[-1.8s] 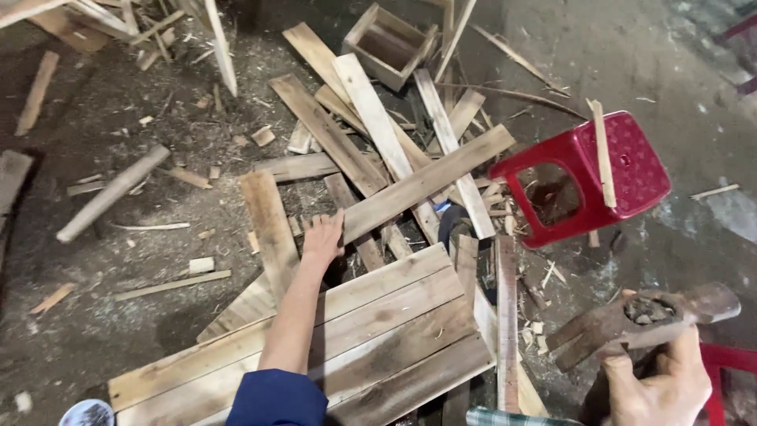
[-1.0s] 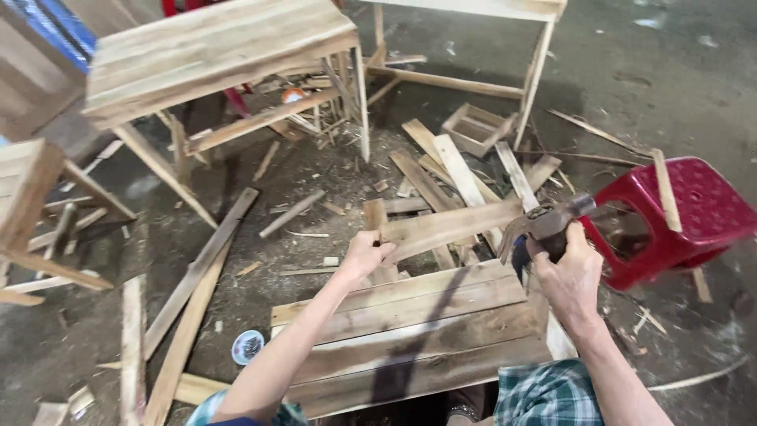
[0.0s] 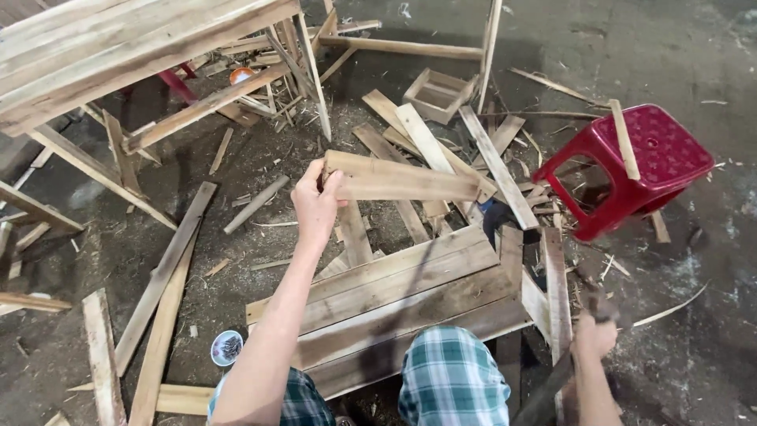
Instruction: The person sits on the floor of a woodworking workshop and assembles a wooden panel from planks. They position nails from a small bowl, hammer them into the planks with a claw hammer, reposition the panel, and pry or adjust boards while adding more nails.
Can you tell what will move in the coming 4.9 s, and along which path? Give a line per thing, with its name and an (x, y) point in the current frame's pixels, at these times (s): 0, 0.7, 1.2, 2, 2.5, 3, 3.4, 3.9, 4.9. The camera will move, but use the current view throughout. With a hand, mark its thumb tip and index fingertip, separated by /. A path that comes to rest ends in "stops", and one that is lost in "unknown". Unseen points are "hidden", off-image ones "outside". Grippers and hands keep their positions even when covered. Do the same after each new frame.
claw hammer with wooden handle: (580, 346) (577, 375) hidden hidden hidden hidden hidden (570, 394) (570, 394)
light brown wooden plank: (408, 182) (423, 184) (427, 204) (380, 134) (322, 234) (297, 241) (261, 257) (486, 184) (588, 288)
left hand: (338, 176)/(337, 159) (358, 192)/(354, 172) (395, 215)/(403, 203) (304, 218)/(301, 178) (223, 197)/(245, 183) (207, 198)/(244, 173) (125, 216)/(176, 189) (195, 194)/(214, 184) (232, 209)/(236, 200)
right hand: (586, 307)/(595, 319) (583, 370)/(597, 381) (517, 250)/(495, 255) (443, 244)/(438, 242) (450, 295)/(445, 294) (430, 297)/(426, 308) (414, 338)/(410, 276) (488, 317)/(525, 285) (524, 361)/(546, 337)

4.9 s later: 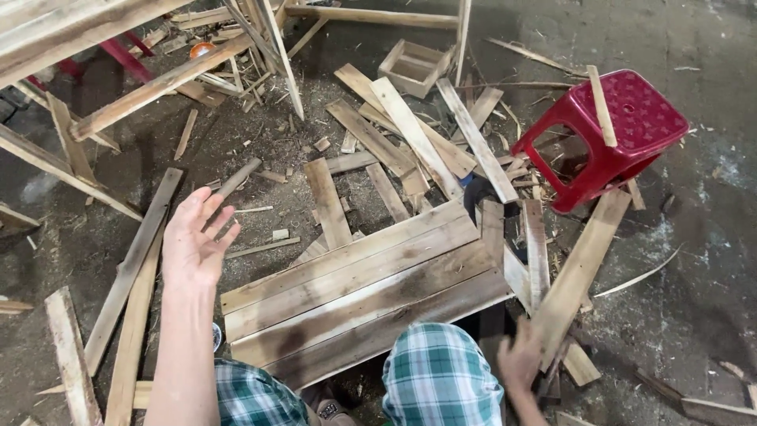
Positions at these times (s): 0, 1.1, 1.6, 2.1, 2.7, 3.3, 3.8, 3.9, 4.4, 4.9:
grey-brown wooden plank with nails: (492, 314) (519, 309) (508, 238) (423, 196) (378, 220) (406, 226) (394, 226) (400, 223) (390, 237) (390, 225)
left hand: (198, 201)/(203, 192) (198, 200)/(206, 193) (219, 196)/(224, 189) (248, 196)/(274, 160) (263, 214)/(269, 182) (245, 216)/(264, 187) (257, 223)/(259, 186) (259, 223)/(255, 193) (260, 248)/(263, 241) (246, 216)/(266, 187)
right hand: (508, 338)/(528, 314) (533, 343)/(540, 329) (532, 291)/(531, 281) (477, 283)/(464, 287) (485, 247)/(479, 240) (471, 279)/(462, 290) (468, 279)/(456, 284) (479, 264)/(469, 269) (514, 253)/(510, 260) (458, 306)/(441, 274)

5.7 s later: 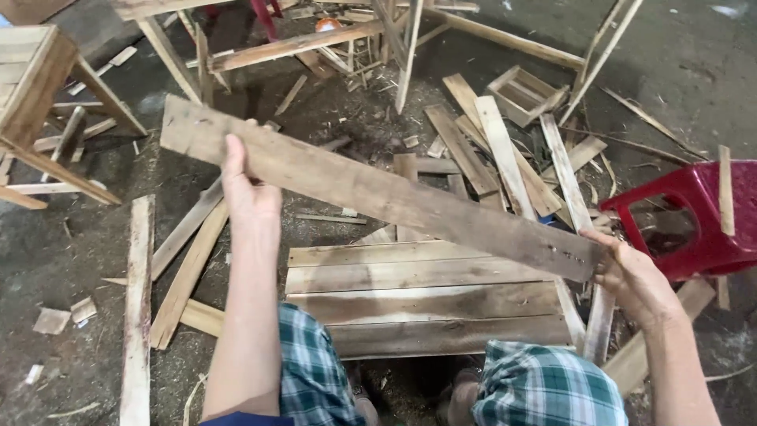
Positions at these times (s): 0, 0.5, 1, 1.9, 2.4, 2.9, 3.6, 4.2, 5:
claw hammer with wooden handle: hidden hidden hidden outside outside (638, 413) (683, 270) (660, 252) (599, 191)
grey-brown wooden plank with nails: (378, 195) (389, 212) (398, 193) (332, 169) (335, 151) (285, 128) (237, 151) (301, 137) (337, 152)
left hand: (233, 137)/(243, 128) (243, 160)/(248, 157) (378, 157)/(395, 166) (321, 149)/(335, 147) (349, 148)/(371, 143) (325, 147)/(339, 129) (270, 149)/(289, 144) (333, 150)/(362, 141) (399, 188)/(403, 154)
right hand: (614, 248)/(585, 236) (602, 258)/(590, 251) (559, 267)/(548, 254) outside outside (641, 405)/(639, 394) (665, 291)/(662, 252) outside/(701, 182) (667, 145)/(597, 141)

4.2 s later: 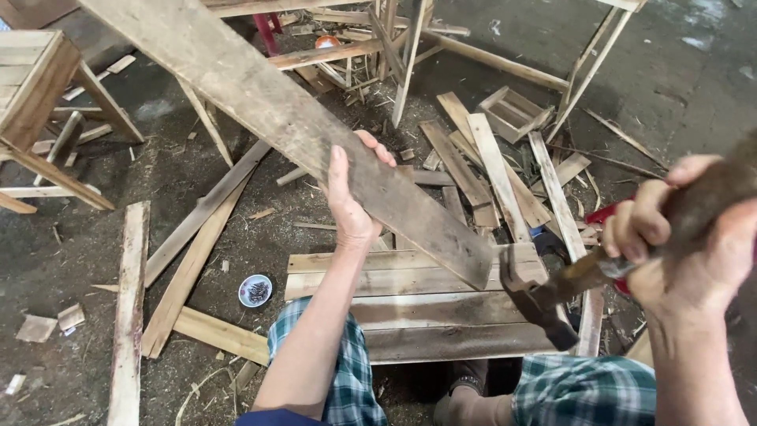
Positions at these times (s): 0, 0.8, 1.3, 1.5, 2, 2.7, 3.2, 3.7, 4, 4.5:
claw hammer with wooden handle: (645, 243) (589, 188) (647, 243) (648, 248) (648, 251) (640, 248) (607, 224) (526, 215) (537, 216) (550, 213)
grey-brown wooden plank with nails: (307, 136) (344, 150) (301, 154) (314, 168) (340, 189) (347, 170) (407, 170) (418, 177) stops
left hand: (339, 150)/(366, 142) (404, 185)/(407, 154) (329, 164)/(359, 163) (321, 157)/(347, 168) (333, 162)/(356, 173) (349, 157)/(361, 152) (407, 141)/(421, 146) (422, 149)/(435, 170) (420, 153)/(431, 170) (419, 157)/(428, 170)
right hand: outside/(678, 179) (649, 144)/(586, 144) outside outside/(751, 148) outside/(745, 152) (756, 166)/(685, 165) (651, 198)/(574, 226) (556, 206)/(494, 224) (564, 205)/(498, 223) (580, 200)/(515, 232)

